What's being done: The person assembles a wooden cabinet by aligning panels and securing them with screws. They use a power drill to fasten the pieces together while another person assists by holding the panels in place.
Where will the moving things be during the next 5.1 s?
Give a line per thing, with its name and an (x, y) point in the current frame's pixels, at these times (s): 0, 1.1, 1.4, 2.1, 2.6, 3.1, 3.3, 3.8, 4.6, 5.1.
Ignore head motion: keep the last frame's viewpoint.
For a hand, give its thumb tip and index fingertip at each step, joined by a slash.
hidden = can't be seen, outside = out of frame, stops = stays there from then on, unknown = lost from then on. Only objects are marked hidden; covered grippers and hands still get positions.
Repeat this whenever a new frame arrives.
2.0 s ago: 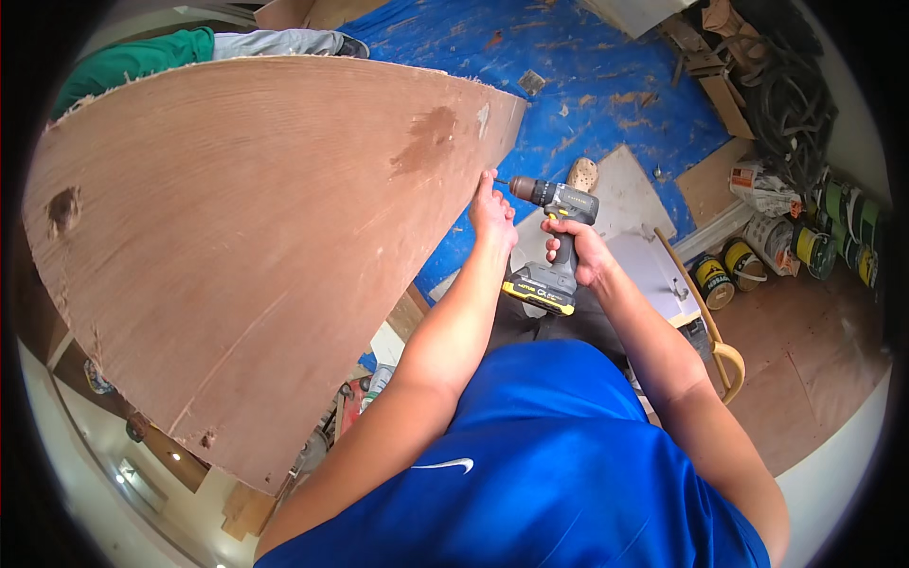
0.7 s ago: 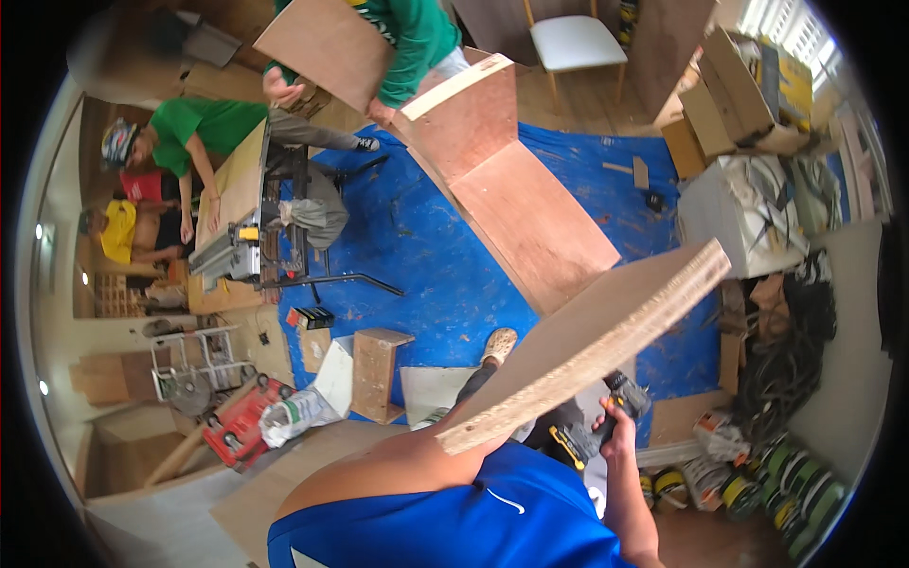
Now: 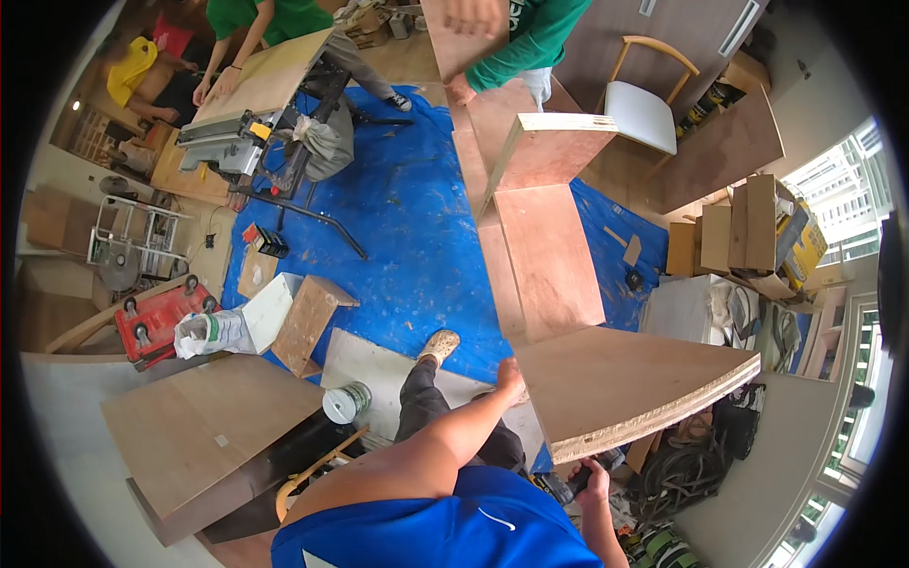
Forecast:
grey and yellow cordless drill: (585, 473) (596, 445) (560, 405) (456, 287) (283, 80) (246, 71) stops
left hand: (531, 360)/(533, 364) (377, 372)/(380, 379) (334, 372)/(333, 378) (251, 243)/(253, 243) (226, 166)/(226, 163) (225, 164)/(225, 166) (221, 166)/(222, 166) (190, 197)/(191, 190) (223, 254)/(227, 255) (259, 240)/(263, 238)
right hand: (586, 458)/(583, 458) (584, 453)/(587, 442) (534, 452)/(545, 442) (445, 297)/(468, 291) (284, 97)/(287, 69) (239, 84)/(251, 65) (242, 86)/(250, 66) (452, 199)/(481, 189) (522, 300)/(534, 315) (426, 191)/(447, 177)

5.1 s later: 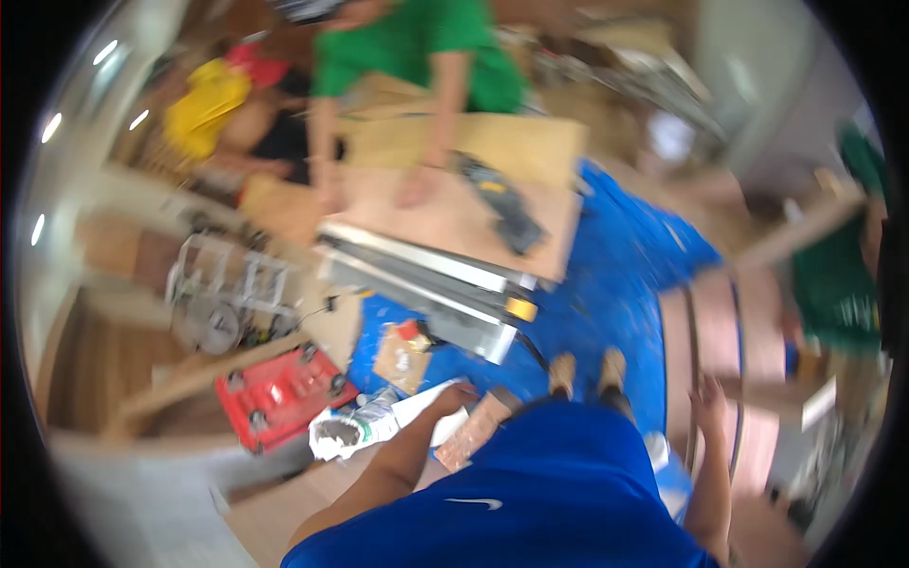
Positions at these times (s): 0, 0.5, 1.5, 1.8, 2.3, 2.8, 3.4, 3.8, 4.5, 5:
plywood cross-shaped shelf divider: (741, 398) (741, 398) (765, 390) (763, 394) (750, 393) (745, 398) (766, 411) (777, 415) (806, 430) (827, 424)
left hand: (475, 399)/(476, 391) (488, 411)/(482, 407) (550, 424)/(543, 422) (534, 411)/(533, 409) (488, 423)/(491, 424) (516, 423)/(511, 421) (519, 431)/(512, 428) (567, 431)/(559, 426) (574, 418)/(561, 411) (781, 254)/(764, 196)
right hand: (694, 394)/(707, 375) (767, 417)/(776, 391) (786, 423)/(789, 400) (787, 419)/(792, 387) (797, 416)/(804, 389) (797, 402)/(797, 389) (779, 422)/(778, 396) (780, 413)/(770, 398) (833, 444)/(826, 415) (846, 434)/(836, 415)

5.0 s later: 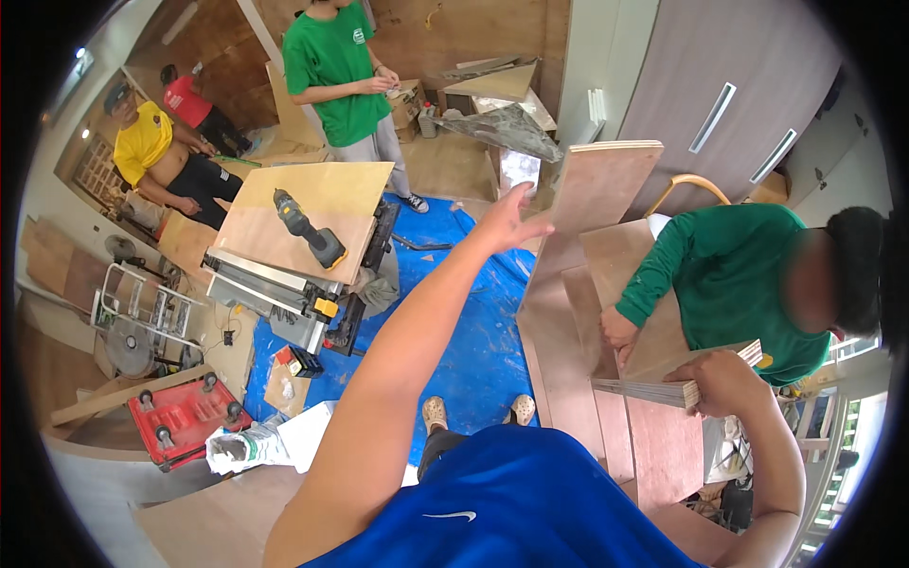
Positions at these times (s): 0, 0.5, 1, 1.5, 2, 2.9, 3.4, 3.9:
plywood cross-shaped shelf divider: (646, 390) (662, 399) (655, 446) (656, 416) (677, 395) (644, 363) (593, 347) (562, 352)
left hand: (549, 233)/(531, 188) (570, 210)/(557, 200) (550, 222)/(540, 213) (549, 215)/(537, 211) (550, 215)/(540, 208) (528, 233)/(520, 223) (495, 251)/(487, 240) (457, 255)/(445, 251)
right hand: (703, 403)/(674, 384) (714, 417)/(696, 378) (741, 416)/(731, 379) (764, 384)/(752, 354) (777, 377)/(767, 343) (758, 319)/(753, 291) (701, 272)/(699, 251) (629, 333)/(638, 314)

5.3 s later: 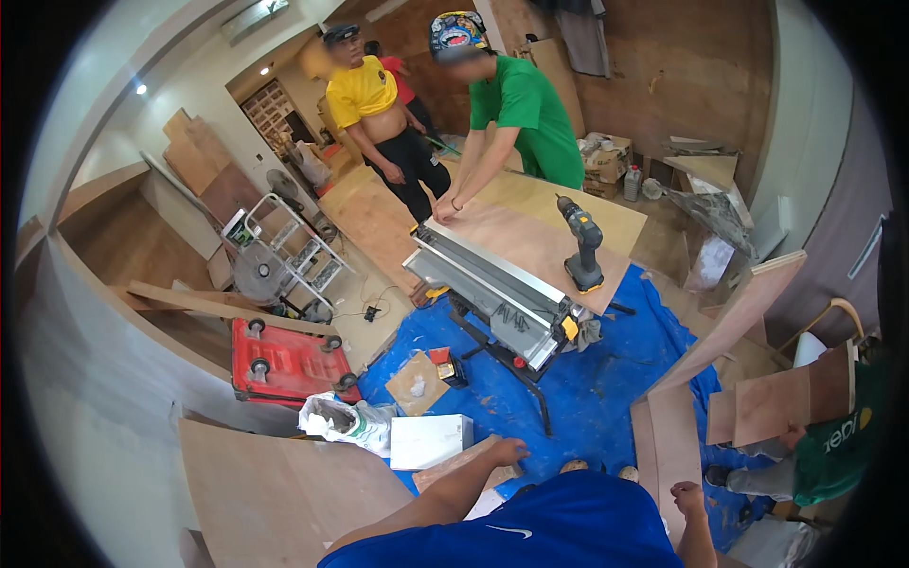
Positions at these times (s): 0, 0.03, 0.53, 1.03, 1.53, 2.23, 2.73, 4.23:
left hand: (528, 456)/(523, 452) (530, 456)/(525, 452) (519, 459)/(517, 456) (525, 461)/(520, 456) (508, 462)/(505, 457) (522, 455)/(518, 449) (514, 460)/(513, 458) (519, 452)/(515, 447)
right hand: (673, 492)/(675, 489) (672, 495)/(673, 492) (666, 530)/(666, 528) (668, 507)/(669, 507) (653, 524)/(656, 526) (653, 531)/(652, 533) (653, 524)/(652, 524) (644, 521)/(646, 519)

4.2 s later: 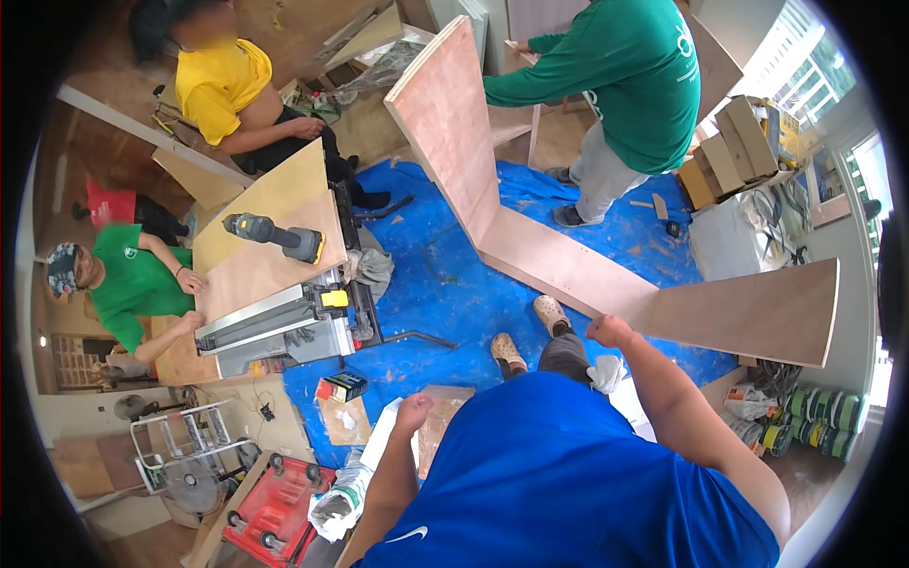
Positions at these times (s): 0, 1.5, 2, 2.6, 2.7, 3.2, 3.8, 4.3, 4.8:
right hand: (587, 338)/(588, 333) (582, 314)/(588, 289) (577, 171)/(570, 144) (568, 285)/(567, 267) (579, 317)/(582, 303) (607, 339)/(610, 330) (608, 341)/(611, 331) (598, 335)/(603, 327) (594, 339)/(600, 325)

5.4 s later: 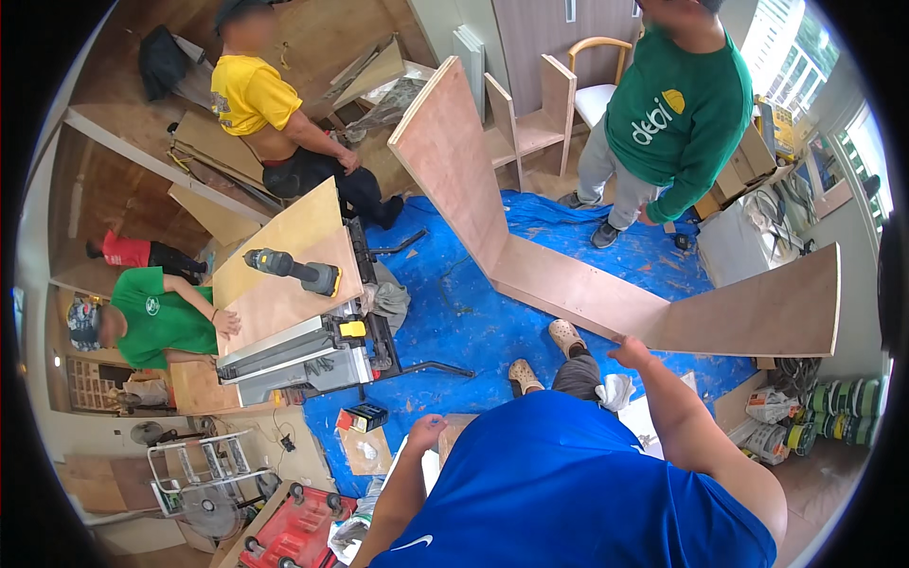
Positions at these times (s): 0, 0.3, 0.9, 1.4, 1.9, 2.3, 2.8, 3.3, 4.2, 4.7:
left hand: (447, 423)/(442, 420) (448, 422)/(442, 420) (448, 422)/(442, 419) (445, 427)/(439, 424) (450, 427)/(445, 423) (456, 433)/(451, 428) (470, 467)/(466, 464) (449, 410)/(444, 407) (451, 426)/(447, 425) (447, 425)/(441, 423)
right hand: (608, 355)/(614, 340) (604, 355)/(609, 341) (604, 357)/(609, 343) (605, 360)/(610, 347) (610, 352)/(616, 338) (629, 375)/(634, 360) (620, 333)/(625, 316) (620, 361)/(623, 351) (615, 352)/(621, 342) (602, 295)/(605, 289)

